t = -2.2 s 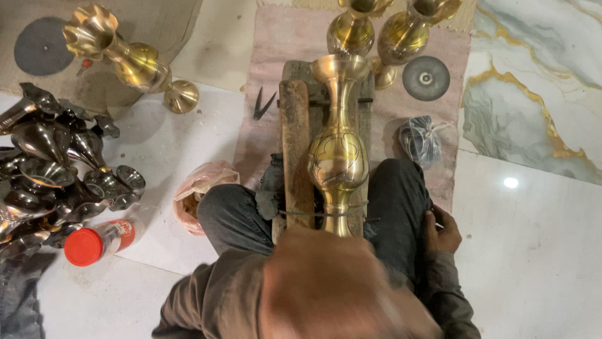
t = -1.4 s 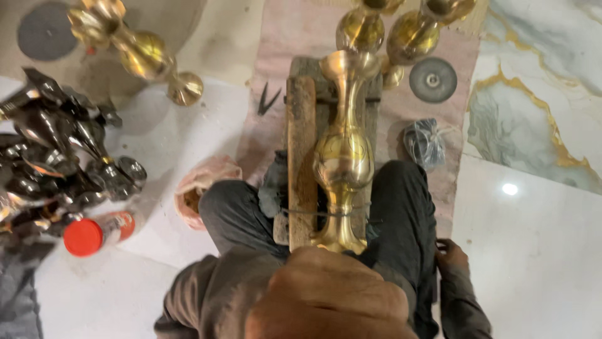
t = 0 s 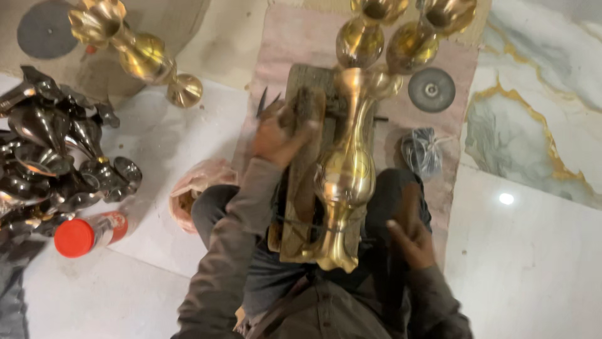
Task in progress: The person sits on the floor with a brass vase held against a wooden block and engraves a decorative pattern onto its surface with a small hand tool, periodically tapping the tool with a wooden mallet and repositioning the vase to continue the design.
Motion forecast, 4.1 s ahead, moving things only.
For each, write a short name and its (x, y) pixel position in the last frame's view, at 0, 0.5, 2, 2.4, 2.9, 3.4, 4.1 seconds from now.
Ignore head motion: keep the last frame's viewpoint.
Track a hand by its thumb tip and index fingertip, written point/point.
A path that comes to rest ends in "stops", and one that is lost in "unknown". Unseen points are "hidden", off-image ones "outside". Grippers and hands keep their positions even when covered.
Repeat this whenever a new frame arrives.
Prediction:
wooden mallet stick: (409, 209) (423, 179) (399, 79) (406, 77) (402, 60) (399, 75) (427, 65)
small engraving chisel: hidden (355, 115) (340, 121) (337, 122) (337, 118) (338, 115) (348, 110)
wooden block stand: (303, 171) (307, 195) stops
left hand: (308, 121)/(282, 100) (365, 124)/(359, 109) (347, 138)/(333, 113) (347, 136)/(330, 110) (346, 136)/(335, 111) (348, 136)/(336, 113) (352, 131)/(347, 102)
right hand: (393, 223)/(397, 218) (419, 199)/(418, 178) (434, 93)/(406, 57) (446, 87)/(406, 58) (436, 86)/(418, 43) (443, 86)/(406, 54) (443, 109)/(441, 67)

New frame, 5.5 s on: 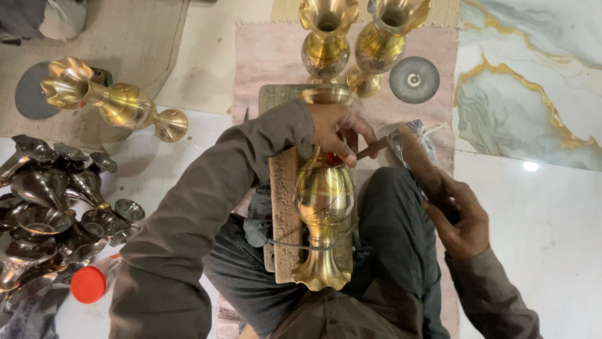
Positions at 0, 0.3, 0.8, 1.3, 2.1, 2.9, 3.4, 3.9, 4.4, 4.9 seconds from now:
wooden mallet stick: (425, 171) (438, 172) (427, 171) (449, 150) (421, 155) (429, 128) (413, 120) (409, 109) (398, 71) (379, 70)
small engraving chisel: (369, 151) (371, 152) (369, 150) (367, 142) (369, 144) (363, 132) (356, 125) (349, 121) (341, 120) (335, 121)
left hand: (352, 165)/(373, 150) (352, 169)/(374, 158) (350, 164)/(371, 151) (352, 159)/(370, 143) (353, 160)/(368, 144) (350, 153)/(363, 130) (347, 148)/(353, 126) (343, 146)/(344, 108) (339, 141)/(331, 105) (335, 142)/(327, 110)
right hand: (427, 206)/(442, 170) (431, 206)/(442, 174) (433, 200)/(447, 169) (443, 191)/(461, 155) (430, 187)/(442, 150) (435, 166)/(441, 130) (434, 146)/(428, 109) (432, 135)/(422, 96) (418, 112)/(411, 67) (414, 103)/(390, 64)

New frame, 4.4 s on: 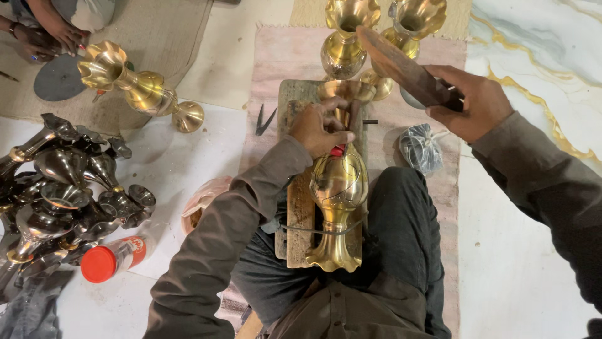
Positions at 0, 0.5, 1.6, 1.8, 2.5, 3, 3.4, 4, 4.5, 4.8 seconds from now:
wooden mallet stick: (412, 73) (394, 71) (379, 84) (373, 64) (381, 88) (384, 88) (382, 85) (400, 97) (407, 97) (406, 94)
small engraving chisel: (354, 119) (348, 119) (336, 124) (334, 125) (331, 132) (330, 136) (333, 140) stops
left hand: (351, 138)/(345, 104) (347, 139)/(341, 109) (343, 139)/(330, 118) (341, 138)/(326, 118) (341, 144)/(323, 121) (340, 146)/(324, 127) (340, 151)/(326, 129) (341, 153)/(325, 135) (342, 153)/(324, 131) (343, 153)/(327, 135)
right hand: (429, 113)/(425, 70) (426, 104)/(406, 65) (424, 88)/(382, 62) (415, 82)/(379, 54) (417, 88)/(372, 67) (421, 94)/(370, 77) (415, 98)/(379, 76) (415, 106)/(380, 86) (418, 103)/(384, 87) (417, 102)/(386, 83)

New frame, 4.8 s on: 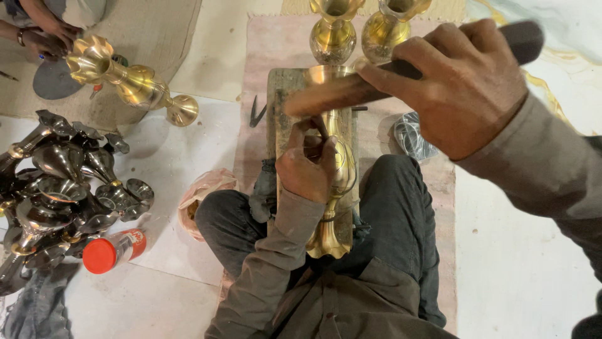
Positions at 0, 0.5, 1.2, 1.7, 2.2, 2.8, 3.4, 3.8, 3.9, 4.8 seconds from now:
wooden mallet stick: (390, 77) (383, 79) (390, 76) (400, 87) (408, 95) (411, 68) (430, 81) (424, 111) (427, 120) (420, 150)
small engraving chisel: (322, 129) (324, 126) (330, 122) (337, 121) (341, 120) (346, 121) (351, 121) (358, 122) (360, 122) (373, 135)
left hand: (333, 141)/(316, 123) (334, 141)/(319, 121) (339, 138)/(327, 120) (342, 139)/(333, 113) (344, 138)/(335, 113) (347, 140)/(342, 109) (349, 142)/(351, 101) (354, 141)/(359, 108) (354, 142)/(359, 108) (358, 151)/(380, 124)
right hand: (402, 86)/(369, 66) (406, 86)/(370, 60) (434, 96)/(398, 72) (440, 97)/(407, 69) (446, 105)/(420, 77) (447, 104)/(431, 61) (442, 128)/(449, 79) (441, 142)/(440, 102) (442, 148)/(436, 109) (429, 183)/(440, 146)

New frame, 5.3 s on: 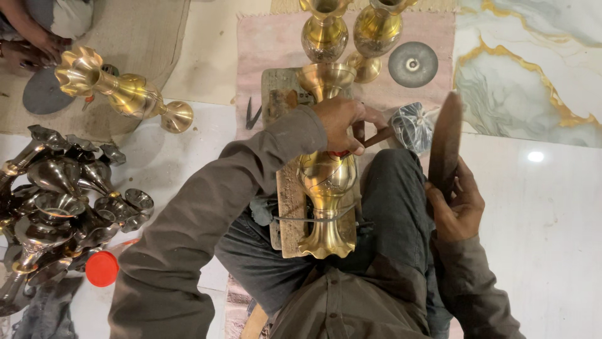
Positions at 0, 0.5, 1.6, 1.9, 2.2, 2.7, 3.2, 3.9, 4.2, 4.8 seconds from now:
wooden mallet stick: (445, 151) (444, 155) (449, 188) (441, 201) (415, 176) (399, 153) (427, 77) (398, 60) (392, 52) (380, 45)
small engraving chisel: (376, 138) (378, 141) (380, 158) (381, 162) (369, 103) (340, 108) (344, 105) (340, 103) (340, 102) (334, 102)
left hand: (359, 153)/(387, 125) (361, 155)/(387, 131) (360, 163)/(389, 152) (358, 166)/(385, 156) (361, 121)/(378, 89) (339, 126)/(338, 90) (342, 124)/(341, 88) (341, 123)/(337, 92) (341, 122)/(338, 92) (337, 125)/(328, 96)
right hand: (430, 187)/(451, 154) (427, 192)/(447, 158) (427, 213)/(450, 188) (425, 215)/(445, 188) (413, 209)/(425, 177) (432, 176)/(413, 142) (444, 118)/(441, 70) (423, 92)/(406, 50) (420, 84)/(400, 43) (419, 75)/(390, 41)

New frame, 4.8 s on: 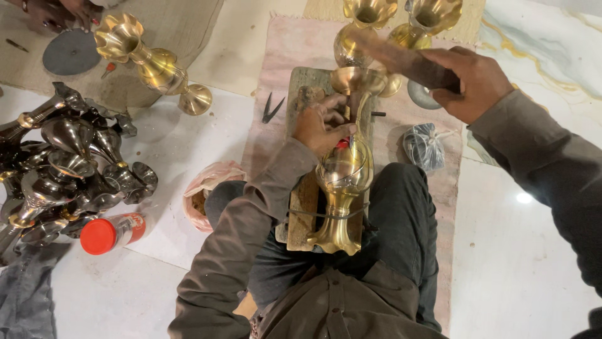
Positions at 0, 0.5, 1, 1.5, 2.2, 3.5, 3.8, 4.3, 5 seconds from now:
wooden mallet stick: (409, 62) (404, 78) (400, 80) (399, 78) (396, 75) (387, 65) (401, 88) (415, 89) (420, 114)
small engraving chisel: (354, 109) (349, 110) (346, 114) (343, 115) (341, 118) (340, 129) (339, 131) (340, 137) (318, 113)
left hand: (353, 131)/(348, 103) (353, 131)/(340, 103) (354, 130)/(333, 103) (353, 131)/(338, 111) (349, 136)/(336, 116) (347, 143)/(333, 119) (348, 145)/(334, 124) (345, 150)/(334, 128) (318, 124)/(303, 113)
right hand: (441, 96)/(419, 59) (439, 92)/(409, 61) (438, 88)/(404, 58) (442, 79)/(400, 52) (438, 81)/(397, 51) (432, 84)/(401, 51) (439, 90)/(394, 70) (437, 93)/(392, 78) (452, 149)/(446, 109)

